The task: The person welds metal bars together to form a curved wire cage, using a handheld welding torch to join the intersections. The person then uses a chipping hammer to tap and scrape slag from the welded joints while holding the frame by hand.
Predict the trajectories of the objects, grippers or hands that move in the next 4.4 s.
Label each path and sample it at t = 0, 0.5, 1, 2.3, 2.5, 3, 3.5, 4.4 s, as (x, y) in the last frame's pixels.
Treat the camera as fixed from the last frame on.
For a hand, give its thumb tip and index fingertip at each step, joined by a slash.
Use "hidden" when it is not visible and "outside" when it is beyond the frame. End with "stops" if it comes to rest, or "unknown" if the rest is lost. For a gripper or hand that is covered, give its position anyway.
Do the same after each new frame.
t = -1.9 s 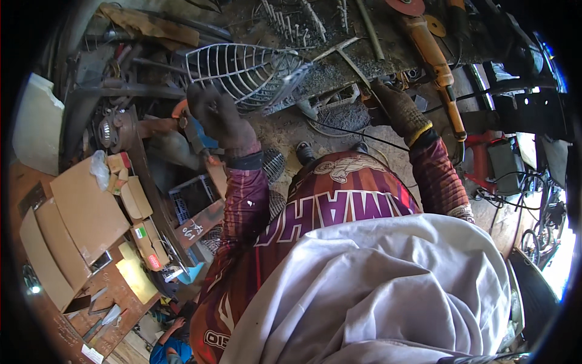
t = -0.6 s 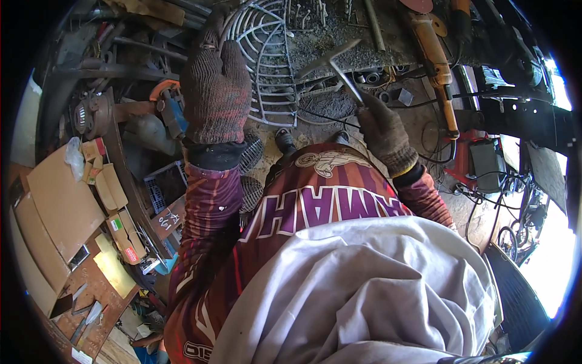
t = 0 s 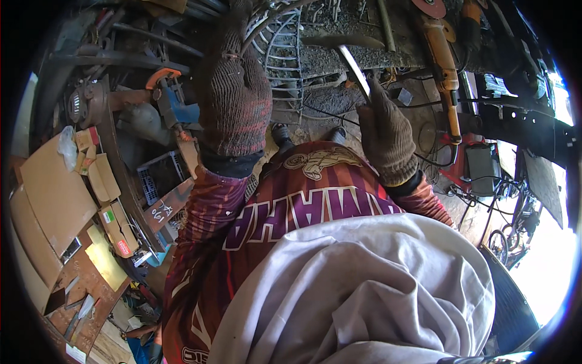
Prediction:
metal chipping hammer: (355, 70) (338, 76) (344, 70) (339, 78) (335, 80) (331, 84) (330, 72) (337, 73)
left hand: (249, 49)/(236, 29) (247, 52)/(235, 34) (244, 54)/(235, 28) (256, 49)/(246, 18) (258, 44)/(247, 11) (257, 45)/(245, 17) (242, 42)/(242, 22) (247, 40)/(250, 19)
right hand: (357, 110)/(363, 79) (353, 119)/(355, 89) (358, 111)/(362, 85) (357, 114)/(358, 83) (355, 115)/(356, 86) (351, 114)/(352, 84) (349, 102)/(351, 76) (350, 104)/(349, 74)

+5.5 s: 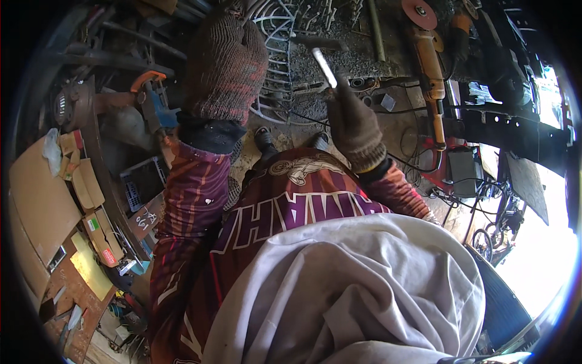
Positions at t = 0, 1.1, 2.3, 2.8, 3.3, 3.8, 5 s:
curved wire cage: (276, 47) (277, 47) (269, 60) (272, 57) (276, 58) (273, 59) (284, 52)
metal chipping hammer: (325, 69) (325, 65) (330, 85) (317, 90) (315, 91) (317, 81) (326, 71)
left hand: (245, 36)/(245, 21) (243, 30)/(244, 23) (216, 42)/(220, 25) (224, 34)/(227, 18) (234, 27)/(236, 14) (236, 21)/(239, 10) (247, 19)/(246, 5)
right hand: (329, 103)/(335, 78) (336, 99)/(344, 69) (338, 117)/(341, 92) (330, 120)/(333, 95) (329, 119)/(331, 97) (330, 113)/(334, 88) (334, 100)/(342, 74)

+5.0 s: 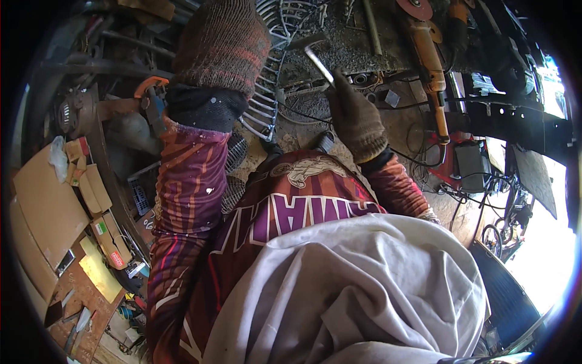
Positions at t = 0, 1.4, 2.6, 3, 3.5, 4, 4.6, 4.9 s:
curved wire cage: (275, 51) (275, 52) (269, 53) (269, 53) (272, 49) (275, 50) (281, 40) (278, 40)
metal chipping hammer: (320, 67) (318, 69) (322, 85) (330, 87) (322, 91) (320, 97) (336, 85) (340, 78)
left hand: (235, 22)/(232, 8) (245, 12)/(240, 5) (227, 38)/(221, 22) (226, 37)/(221, 18) (226, 44)/(222, 26) (233, 46)/(227, 26) (233, 44)/(234, 20) (230, 49)/(231, 25)
right hand: (330, 96)/(337, 70) (333, 96)/(339, 72) (335, 115)/(338, 96) (335, 119)/(339, 96) (339, 127)/(339, 101) (339, 127)/(339, 101) (341, 121)/(343, 110) (342, 114)/(345, 95)

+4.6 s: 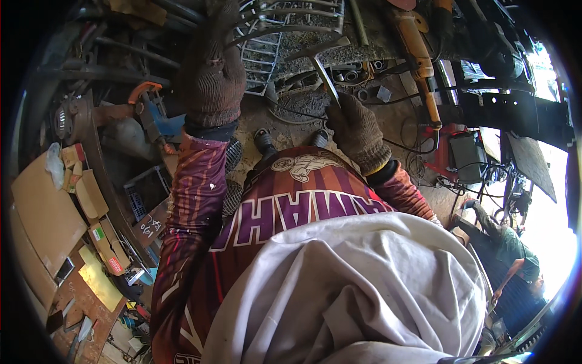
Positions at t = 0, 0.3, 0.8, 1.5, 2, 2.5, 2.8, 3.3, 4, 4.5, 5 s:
left hand: (223, 38)/(224, 15) (220, 43)/(221, 21) (227, 41)/(218, 19) (220, 47)/(219, 27) (228, 46)/(223, 25) (227, 42)/(229, 20) (227, 43)/(226, 22) (231, 41)/(226, 18) stops
right hand: (332, 111)/(333, 101) (332, 104)/(335, 85) (323, 107)/(324, 89) (324, 108)/(327, 84) (325, 101)/(329, 81) (327, 99)/(332, 81) (327, 99)/(332, 79) (325, 100)/(331, 82) (325, 98)/(331, 78) stops

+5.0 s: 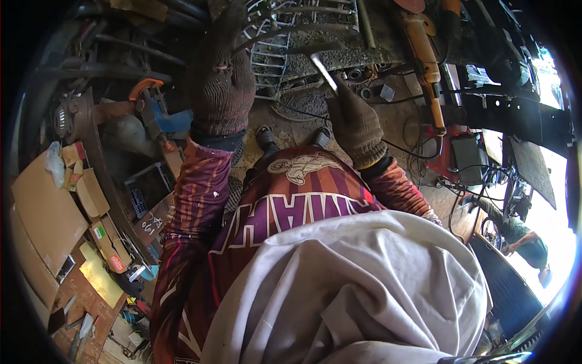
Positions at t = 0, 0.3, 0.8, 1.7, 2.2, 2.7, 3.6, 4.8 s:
metal chipping hammer: (325, 73) (328, 73) (328, 71) (317, 97) (332, 94) (335, 95) (314, 95) (315, 86)
left hand: (233, 48)/(233, 20) (232, 44)/(232, 19) (230, 46)/(232, 20) (227, 46)/(224, 24) (226, 47)/(225, 25) (231, 45)/(228, 25) (230, 47)/(225, 24) (240, 32)/(236, 9)
right hand: (330, 102)/(335, 80) (331, 100)/(335, 77) (333, 99)/(337, 75) (329, 118)/(326, 113) (336, 121)/(332, 114) (332, 122)/(334, 112) (328, 122)/(329, 109) (327, 110)/(329, 96)

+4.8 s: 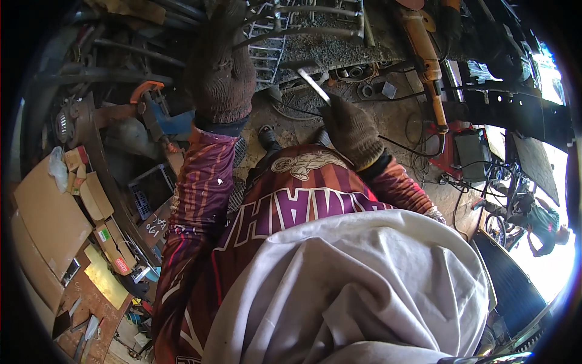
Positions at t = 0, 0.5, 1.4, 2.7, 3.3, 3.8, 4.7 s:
curved wire cage: (275, 27) (275, 27) (274, 26) (278, 24) (288, 11) outside (320, 64)
metal chipping hammer: (315, 86) (320, 89) (319, 90) (321, 84) (357, 45) (374, 48) (374, 48)
left hand: (238, 35)/(233, 12) (233, 36)/(232, 12) (240, 33)/(235, 7) (232, 34)/(229, 11) (237, 21)/outside (173, 9)/outside (278, 101)/(286, 84)
right hand: (327, 110)/(330, 96) (325, 113)/(327, 98) (327, 115)/(327, 98) (332, 110)/(333, 94) (359, 67)/(368, 55) (399, 66)/(418, 50) (428, 70)/(387, 43)

